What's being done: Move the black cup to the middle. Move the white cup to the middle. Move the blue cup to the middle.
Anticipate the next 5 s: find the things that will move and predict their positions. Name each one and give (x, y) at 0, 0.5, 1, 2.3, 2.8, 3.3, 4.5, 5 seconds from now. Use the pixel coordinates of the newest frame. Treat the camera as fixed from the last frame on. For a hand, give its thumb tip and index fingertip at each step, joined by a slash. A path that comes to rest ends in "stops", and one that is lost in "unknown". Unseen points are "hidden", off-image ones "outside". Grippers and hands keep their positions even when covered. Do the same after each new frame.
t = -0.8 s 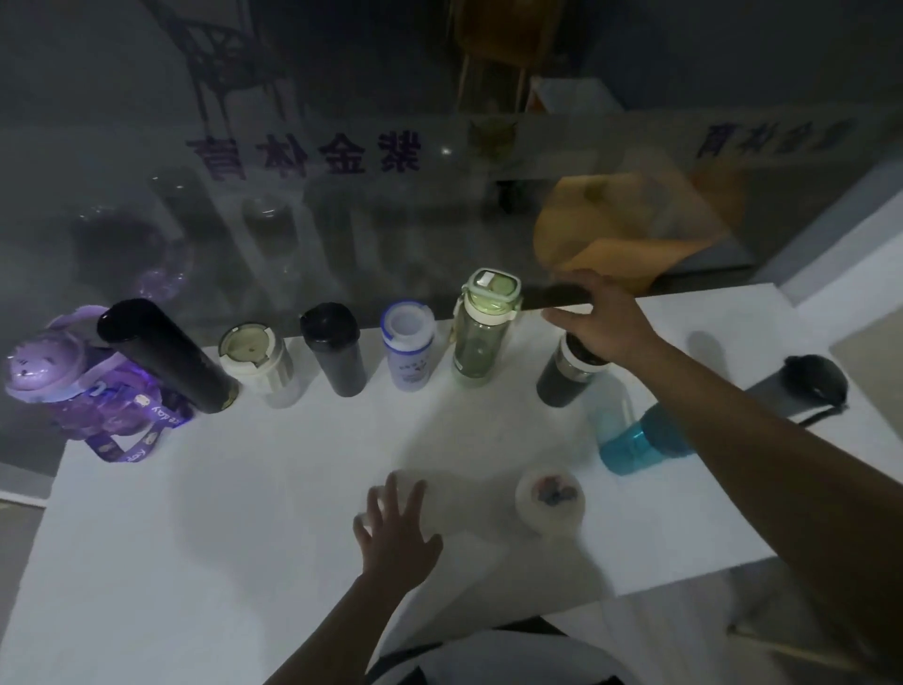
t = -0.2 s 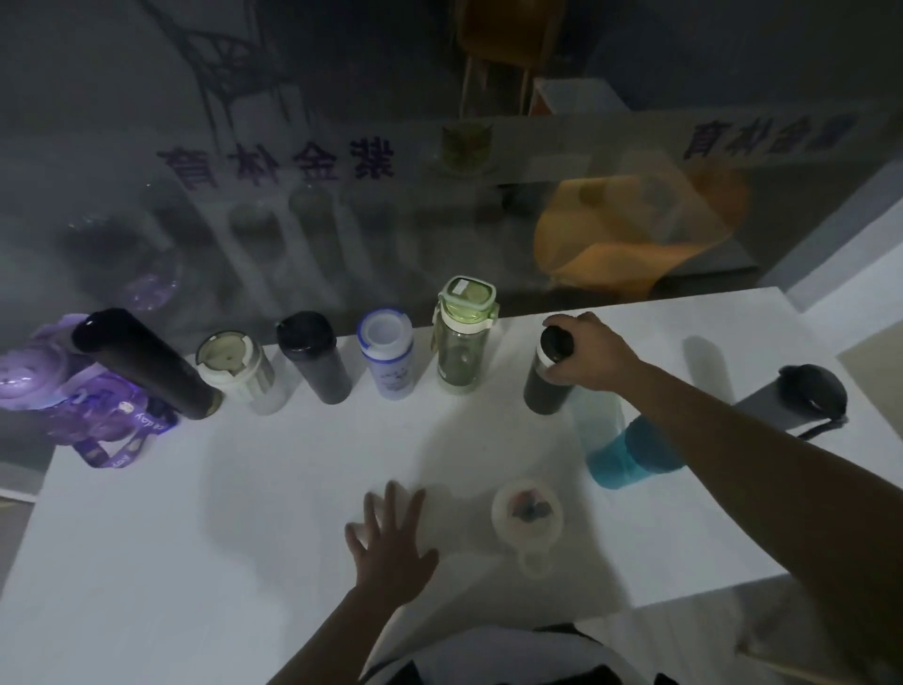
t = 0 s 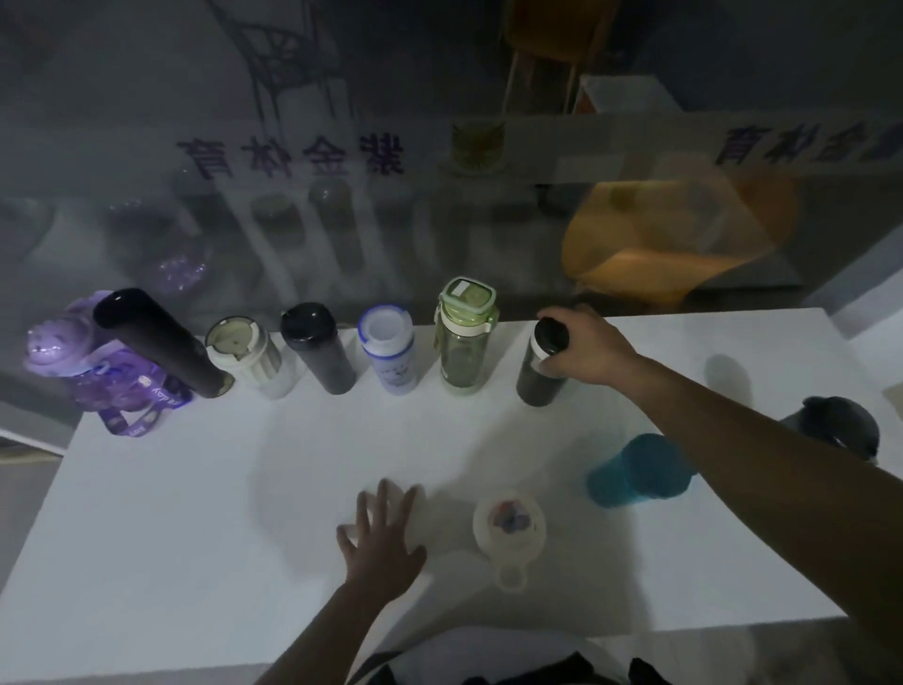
black cup with white band: (543, 363) (535, 348) (531, 347) (538, 344) stops
white cup with decorated lid: (509, 528) (509, 528) (509, 528) (580, 411) (599, 357) stops
teal blue cup: (639, 470) (639, 470) (639, 470) (639, 470) (639, 470) (639, 470) (683, 371) (670, 350)
left hand: (425, 544)/(411, 485) (439, 547)/(415, 489) (435, 554)/(415, 490) (439, 528)/(421, 474) (456, 519)/(431, 470) (485, 536)/(451, 484) (547, 521)/(532, 466) (555, 517)/(537, 466)
right hand: (538, 367)/(541, 314) (530, 353)/(527, 300) (523, 351)/(532, 296) (572, 415)/(581, 367) (596, 365)/(598, 319) (594, 352)/(607, 301) (700, 372)/(701, 329) (687, 352)/(680, 307)

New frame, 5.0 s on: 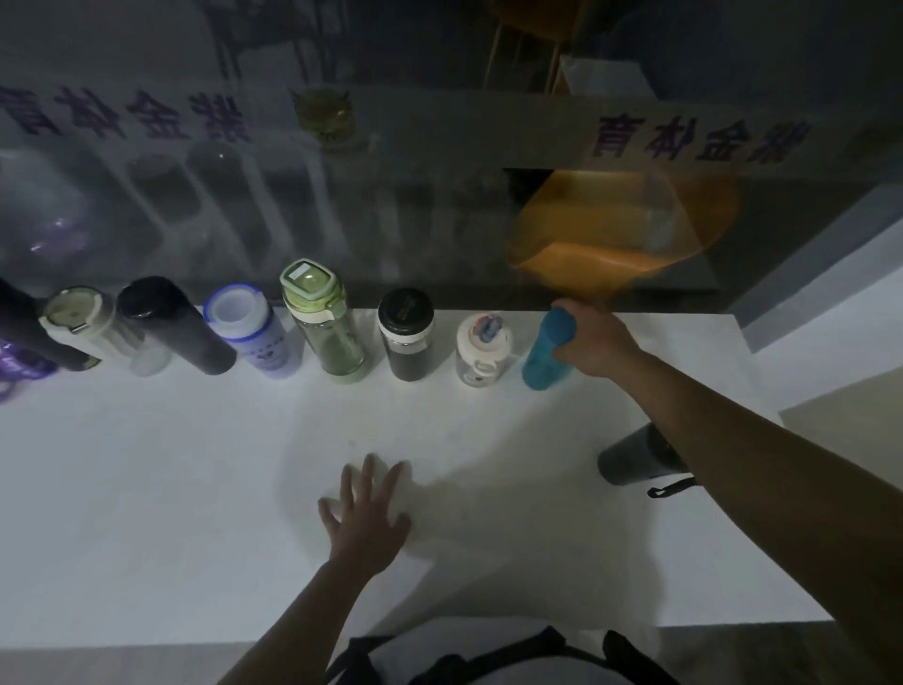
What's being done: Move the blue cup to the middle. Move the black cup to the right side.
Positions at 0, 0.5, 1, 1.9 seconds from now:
dark gray bottle with black lid and strap: (643, 455) (643, 455) (676, 454) (662, 351)
left hand: (408, 514)/(399, 460) (451, 512)/(429, 456) (502, 510)/(477, 459) (505, 550)/(485, 491)
right hand: (552, 352)/(553, 305) (588, 352)/(603, 299) (667, 466)/(667, 407) (655, 349)/(653, 305)

